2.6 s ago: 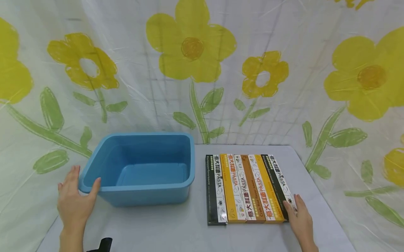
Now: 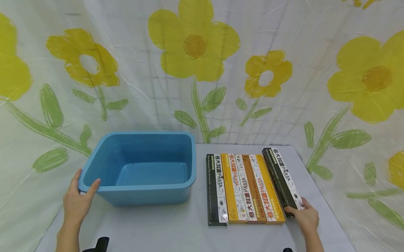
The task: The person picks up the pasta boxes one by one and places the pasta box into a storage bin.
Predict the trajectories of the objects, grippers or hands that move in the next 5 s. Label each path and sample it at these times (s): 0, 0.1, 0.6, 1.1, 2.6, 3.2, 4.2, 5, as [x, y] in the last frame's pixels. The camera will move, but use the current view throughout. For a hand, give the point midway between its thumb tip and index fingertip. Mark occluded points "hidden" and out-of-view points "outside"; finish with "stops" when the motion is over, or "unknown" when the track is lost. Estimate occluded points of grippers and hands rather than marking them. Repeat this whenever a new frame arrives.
black and white pasta box: [282, 179] [281, 176] [265, 163] [236, 158] [175, 163] [158, 168] [143, 173] [141, 176]
right hand: [292, 204] [292, 201] [280, 187] [258, 176] [203, 160] [181, 160] [159, 165] [155, 169]

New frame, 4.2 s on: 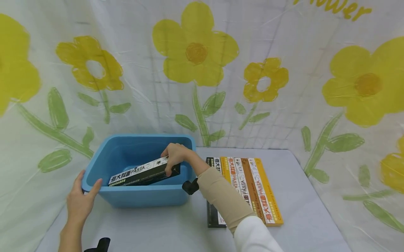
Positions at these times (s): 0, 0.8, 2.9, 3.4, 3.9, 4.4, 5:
black and white pasta box: [145, 174] [143, 177] [149, 183] stops

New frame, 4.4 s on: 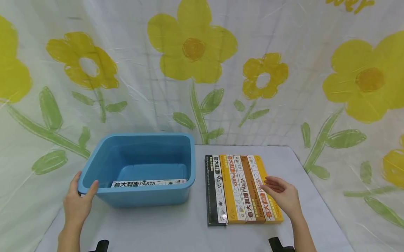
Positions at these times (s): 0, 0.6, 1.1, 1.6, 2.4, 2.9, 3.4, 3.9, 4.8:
yellow and white pasta box: [263, 187] [263, 187] [264, 187] [267, 189] [271, 185] [271, 172] [259, 165] [238, 161] [200, 156]
right hand: [261, 183] [269, 210] [271, 214] [276, 214] [281, 206] [284, 196] [274, 187] [256, 181] [224, 167]

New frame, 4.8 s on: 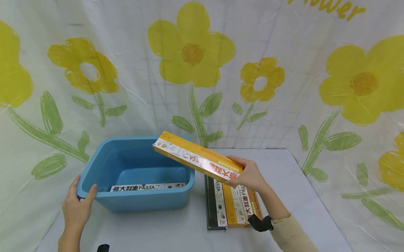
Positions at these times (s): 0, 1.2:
yellow and white pasta box: [199, 158] [159, 160]
right hand: [223, 170] [181, 155]

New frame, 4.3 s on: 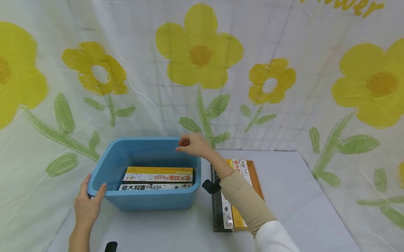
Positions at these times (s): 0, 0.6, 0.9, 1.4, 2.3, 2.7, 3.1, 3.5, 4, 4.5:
brown and white pasta box: [254, 185] [254, 185] [254, 185] [254, 185] [254, 192] [257, 194] [258, 194] [259, 192] [260, 188] [263, 182]
right hand: [174, 148] [208, 160] [225, 172] [246, 191] [257, 219] [264, 220] [263, 217] [265, 214] [267, 209] [271, 204]

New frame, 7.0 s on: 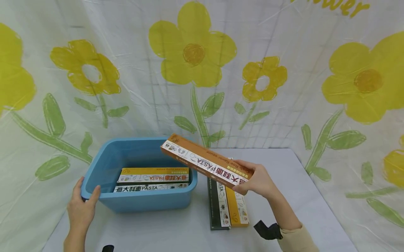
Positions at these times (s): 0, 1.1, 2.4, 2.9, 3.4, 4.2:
brown and white pasta box: [207, 162] [171, 170] [150, 180] [144, 181] [143, 181] [151, 185]
right hand: [231, 174] [196, 169] [164, 174] [156, 175] [153, 175] [170, 162]

